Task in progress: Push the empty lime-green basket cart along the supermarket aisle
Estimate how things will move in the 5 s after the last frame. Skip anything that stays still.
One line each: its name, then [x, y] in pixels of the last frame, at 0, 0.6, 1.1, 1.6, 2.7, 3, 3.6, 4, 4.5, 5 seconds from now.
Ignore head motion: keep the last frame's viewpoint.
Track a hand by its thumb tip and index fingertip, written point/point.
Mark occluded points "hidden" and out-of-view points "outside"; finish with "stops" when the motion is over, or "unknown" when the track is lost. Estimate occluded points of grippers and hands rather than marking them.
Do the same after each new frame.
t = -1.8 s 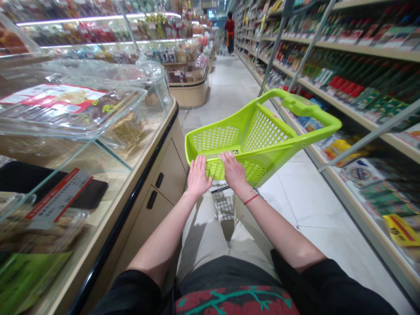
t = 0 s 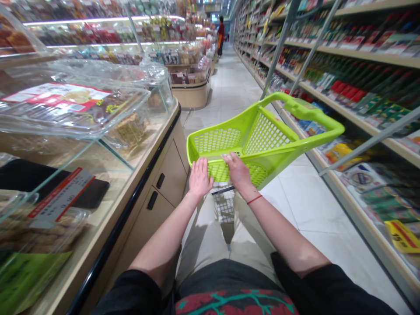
small white wipe: [226, 157] [231, 156] [236, 155] [215, 159] [219, 157] [248, 151] [254, 150] [259, 150] [261, 149] [263, 148]
left hand: [210, 177]/[206, 159] [211, 177]/[205, 159] [210, 176]/[205, 159] [208, 177]/[203, 159] [207, 176]/[201, 158] [206, 176]/[201, 158] [217, 178]/[214, 158] [217, 178]/[213, 158] [226, 178]/[222, 157] [222, 178]/[218, 157]
right hand: [231, 164]/[223, 157] [208, 165]/[203, 159] [241, 161]/[234, 154] [220, 165]/[211, 158] [223, 164]/[214, 157] [253, 157]/[245, 150] [223, 164]/[217, 157] [263, 155]/[255, 148] [228, 164]/[222, 156] [267, 154]/[260, 146]

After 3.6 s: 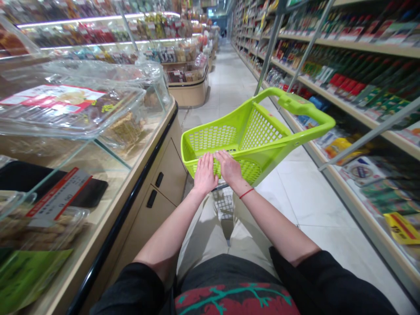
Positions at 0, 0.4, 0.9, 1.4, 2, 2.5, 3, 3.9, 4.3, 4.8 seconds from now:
lime-green basket cart: [245, 139] [244, 139] [244, 139] [242, 139] [237, 138] [236, 139] stops
small white wipe: [251, 146] [256, 146] [257, 145] [259, 144] [246, 145] [236, 149] [251, 143] [264, 137] [241, 145] [257, 139]
left hand: [215, 175]/[212, 155] [215, 175]/[210, 155] [224, 175]/[220, 155] [220, 175]/[216, 155] unknown
right hand: [221, 161]/[214, 154] [260, 151]/[252, 145] [226, 160]/[220, 153] [264, 150]/[257, 142] [252, 151]/[244, 145] [242, 155]/[235, 147] [258, 150]/[249, 142] [269, 145]/[262, 137] [247, 155]/[240, 145] [263, 149]/[255, 138]

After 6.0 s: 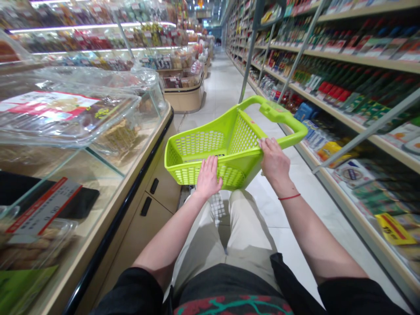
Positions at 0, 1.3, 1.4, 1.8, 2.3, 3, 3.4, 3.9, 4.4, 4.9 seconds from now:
small white wipe: [261, 143] [244, 149] [244, 149] [284, 135] [250, 147] [276, 138] [280, 135] [286, 133] [253, 144] [278, 139]
left hand: [219, 177]/[216, 158] [231, 175]/[230, 154] [230, 175]/[229, 154] [230, 175]/[230, 154] [229, 175]/[228, 153] [247, 172]/[240, 150] [254, 172]/[248, 149] stops
right hand: [266, 151]/[260, 140] [250, 160]/[241, 148] [252, 160]/[242, 148] [288, 142]/[283, 132] [258, 158]/[248, 146] [282, 147]/[274, 136] [257, 159]/[247, 148] [289, 142]/[284, 131] [260, 158]/[251, 145] [282, 144]/[280, 131]

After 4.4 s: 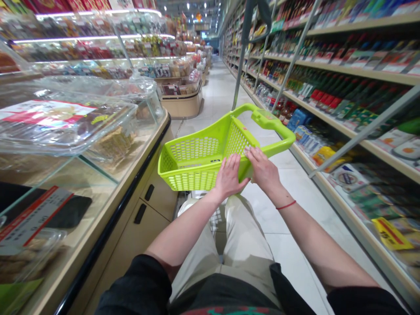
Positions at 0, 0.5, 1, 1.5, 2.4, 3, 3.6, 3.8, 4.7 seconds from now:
small white wipe: [247, 151] [271, 145] [265, 143] hidden hidden [281, 138] [258, 146] [279, 138] [279, 137]
right hand: [254, 164]/[245, 151] [275, 151]/[272, 138] [271, 155]/[263, 142] [255, 159]/[249, 147] [267, 154]/[261, 141] [285, 148]/[279, 136] [267, 159]/[258, 145] [283, 151]/[277, 136] [282, 151]/[277, 135]

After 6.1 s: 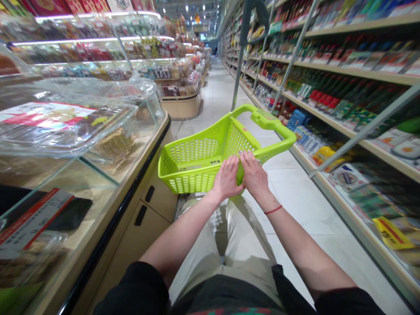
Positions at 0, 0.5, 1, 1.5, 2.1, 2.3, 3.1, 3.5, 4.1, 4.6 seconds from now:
small white wipe: hidden hidden [244, 152] [250, 150] [257, 148] [242, 154] [251, 150] [249, 151] [246, 153] [232, 158]
left hand: [244, 183]/[239, 159] [237, 184]/[229, 161] [236, 184]/[229, 161] [234, 184]/[229, 160] [235, 183]/[229, 161] [234, 184]/[228, 162] [229, 184]/[221, 161] [224, 186]/[220, 162] stops
right hand: [246, 168]/[238, 154] [259, 162]/[253, 147] [252, 166]/[243, 153] [239, 168]/[232, 155] [261, 163]/[255, 148] [247, 168]/[240, 153] [257, 164]/[251, 149] [226, 173]/[219, 161] [251, 167]/[244, 153] [239, 169]/[231, 157]

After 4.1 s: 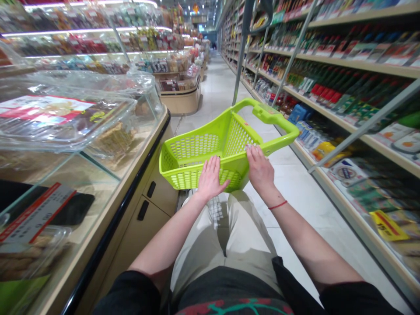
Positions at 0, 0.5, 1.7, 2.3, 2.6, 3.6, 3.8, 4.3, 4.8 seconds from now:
small white wipe: [247, 148] [234, 153] [233, 152] hidden hidden hidden hidden [233, 154] [229, 155]
right hand: [253, 161]/[246, 148] [241, 164]/[232, 152] [240, 164]/[232, 152] [251, 161]/[243, 148] [227, 168]/[221, 156] [228, 168]/[222, 156] [223, 171]/[217, 160] [239, 165]/[232, 153] [235, 165]/[228, 154]

